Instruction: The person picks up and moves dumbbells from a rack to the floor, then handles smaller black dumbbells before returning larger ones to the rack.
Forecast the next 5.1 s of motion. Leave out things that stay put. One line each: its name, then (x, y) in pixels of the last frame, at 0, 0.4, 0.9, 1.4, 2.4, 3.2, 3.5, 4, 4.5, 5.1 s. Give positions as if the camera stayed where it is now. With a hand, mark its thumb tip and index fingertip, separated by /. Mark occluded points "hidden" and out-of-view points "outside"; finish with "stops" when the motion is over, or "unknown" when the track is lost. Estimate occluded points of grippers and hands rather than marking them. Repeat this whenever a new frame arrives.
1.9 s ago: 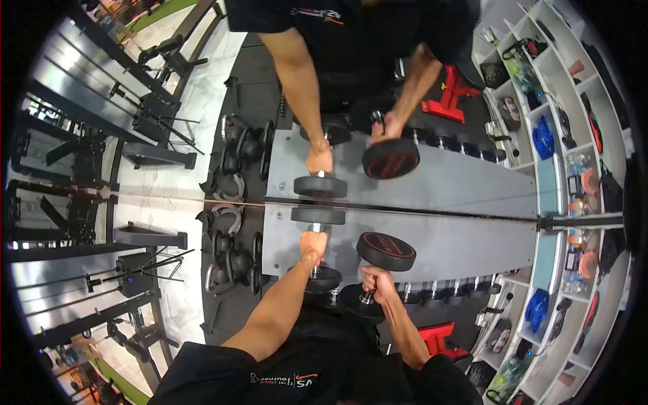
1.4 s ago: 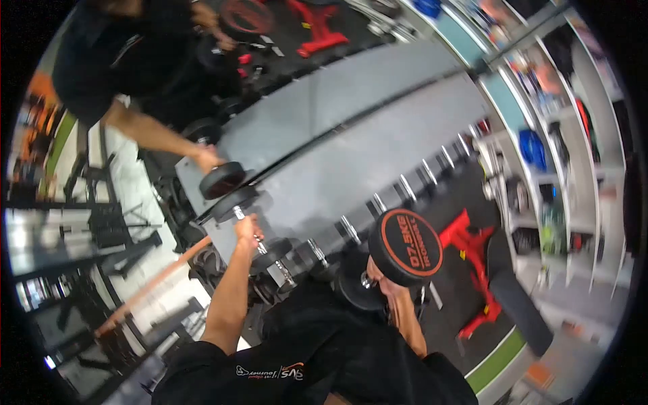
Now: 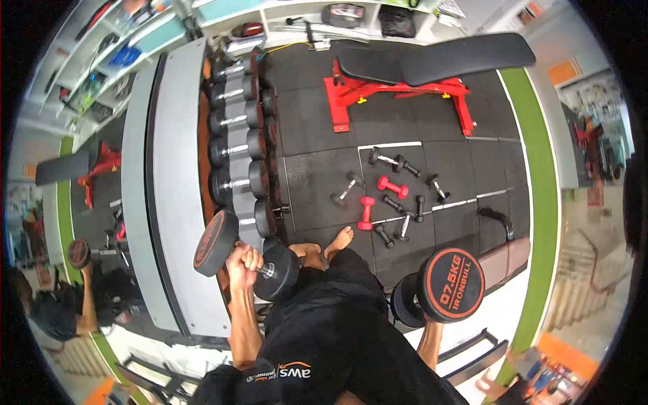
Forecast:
7.5 kg black dumbbell with chrome handle: (246, 258) (327, 218) (365, 193) (362, 170) (349, 173) (353, 162) stops
7.5 kg black dumbbell with chrome handle: (435, 292) (458, 298) (418, 289) (374, 251) (349, 239) (348, 240) (348, 240) (347, 241) (352, 237) (352, 237)
left hand: (244, 243)/(240, 259) (335, 206)/(323, 220) (368, 186)/(366, 198) (368, 172)/(361, 174) (351, 174)/(346, 176) (355, 162)/(354, 163) (356, 164)/(355, 164) (354, 165)/(353, 154) (362, 204)/(361, 196) (399, 225)/(391, 218)
right hand: (437, 297)/(432, 287) (452, 305)/(449, 296) (410, 298)/(413, 294) (368, 249)/(376, 246) (345, 236)/(347, 237) (344, 236)/(346, 238) (344, 236)/(345, 238) (343, 236)/(345, 235) (352, 236)/(363, 230) (417, 264)/(417, 254)

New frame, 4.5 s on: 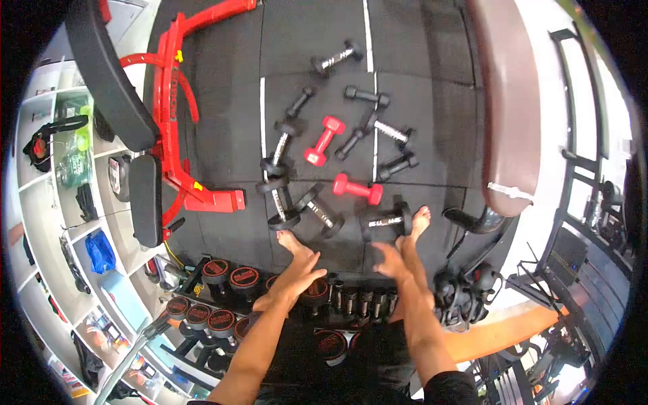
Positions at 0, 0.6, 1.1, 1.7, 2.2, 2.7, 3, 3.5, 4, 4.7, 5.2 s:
left hand: (325, 275)/(318, 253) (358, 316)/(350, 286) (335, 389)/(333, 356) outside/(292, 373) outside/(360, 396) outside outside outside outside/(410, 398) outside/(439, 345) unknown
right hand: (376, 268)/(374, 245) (443, 341)/(429, 320) (558, 311)/(541, 294) outside/(495, 381) unknown

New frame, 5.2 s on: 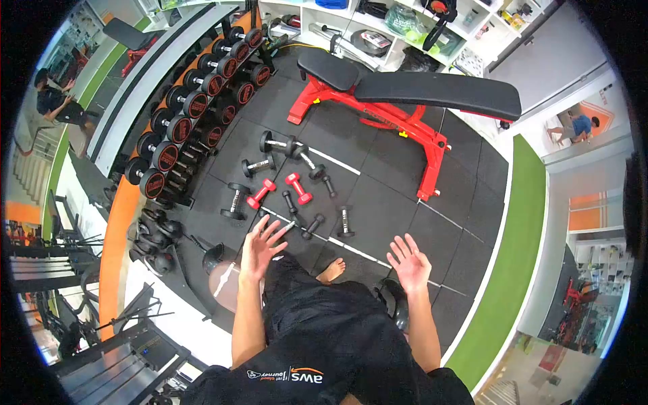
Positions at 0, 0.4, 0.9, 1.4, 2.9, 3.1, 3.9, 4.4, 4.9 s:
left hand: (256, 229)/(269, 215) (280, 206)/(295, 197) (292, 191)/(309, 185) (373, 190)/(372, 180) (351, 102)/(347, 101) (353, 96)/(344, 93) (360, 136)/(340, 135) (359, 147)/(337, 152) (346, 113)/(327, 127)
right hand: (418, 251)/(406, 234) (429, 240)/(413, 222) (433, 229)/(417, 216) (481, 186)/(463, 177) (404, 49)/(388, 51) (383, 35)/(367, 41) (317, 38)/(306, 52) (283, 52)/(278, 70) (246, 69)/(250, 86)

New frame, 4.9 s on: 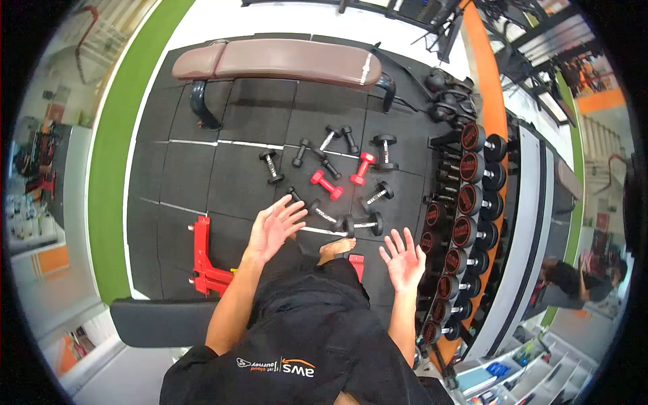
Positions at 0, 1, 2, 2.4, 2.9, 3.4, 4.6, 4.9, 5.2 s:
small black dumbbell: (295, 195) (295, 195) (295, 195) (295, 195) (294, 196) (294, 205) (364, 222) (396, 239) (397, 247)
small black dumbbell: (330, 168) (330, 168) (330, 168) (330, 168) (331, 168) (334, 176) (392, 220) (424, 235) (429, 250)
left hand: (270, 207)/(292, 196) (252, 207)/(269, 200) (308, 207)/(297, 204) (301, 194)/(292, 199) (299, 194)/(290, 196) (298, 201)/(291, 204) (373, 210)/(375, 214) (410, 227)/(406, 229) (414, 241)/(408, 236)
right hand: (420, 247)/(406, 229) (378, 220)/(362, 213) (337, 189)/(336, 193) (330, 172)/(336, 169) (333, 174)/(334, 165) (333, 180)/(337, 174) (388, 223)/(378, 224) (420, 236)/(406, 235) (418, 255)/(409, 246)

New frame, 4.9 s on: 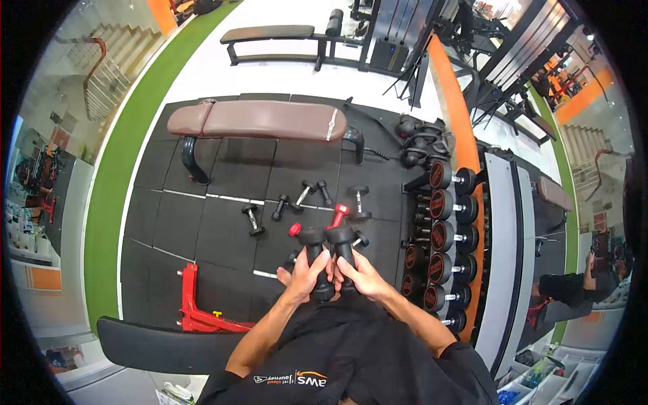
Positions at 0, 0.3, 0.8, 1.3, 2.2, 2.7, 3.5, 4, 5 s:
small black dumbbell: (317, 262) (317, 269) (308, 288) (349, 316) (483, 362) (489, 380) (500, 381) (484, 403) (493, 397)
small black dumbbell: (344, 259) (346, 271) (336, 303) (367, 336) (481, 376) (486, 394) (496, 393) outside (489, 404)
left hand: (327, 252)/(327, 255) (331, 263)/(328, 260) (326, 291)/(324, 285) (362, 325)/(364, 316) (483, 370)/(483, 366) (489, 389)/(488, 385) (499, 389)/(499, 386) outside (494, 399)/(494, 397)
right hand: (339, 259)/(330, 261) (334, 274)/(329, 268) (321, 305)/(324, 286) (355, 337)/(363, 324) (482, 375)/(482, 367) (488, 391)/(490, 383) (501, 389)/(498, 386) outside (492, 403)/(488, 401)

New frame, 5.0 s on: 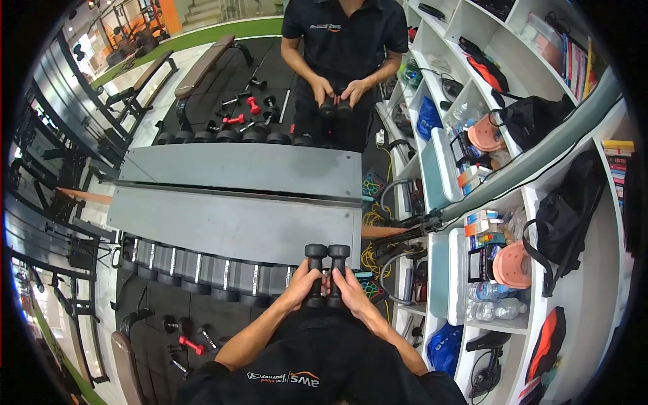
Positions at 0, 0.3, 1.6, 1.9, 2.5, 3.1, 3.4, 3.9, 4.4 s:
small black dumbbell: (315, 273) (316, 263) (321, 230) stops
small black dumbbell: (337, 273) (337, 264) (335, 231) stops
left hand: (320, 272)/(321, 266) (321, 262)/(318, 254) (328, 228)/(314, 223) (327, 230)/(313, 225) (328, 230)/(312, 226) (328, 228)/(313, 227) (327, 228)/(314, 226) (328, 235)/(314, 228) (328, 229)/(312, 224)
right hand: (335, 270)/(329, 274) (333, 261)/(332, 264) (329, 228)/(339, 230) stops

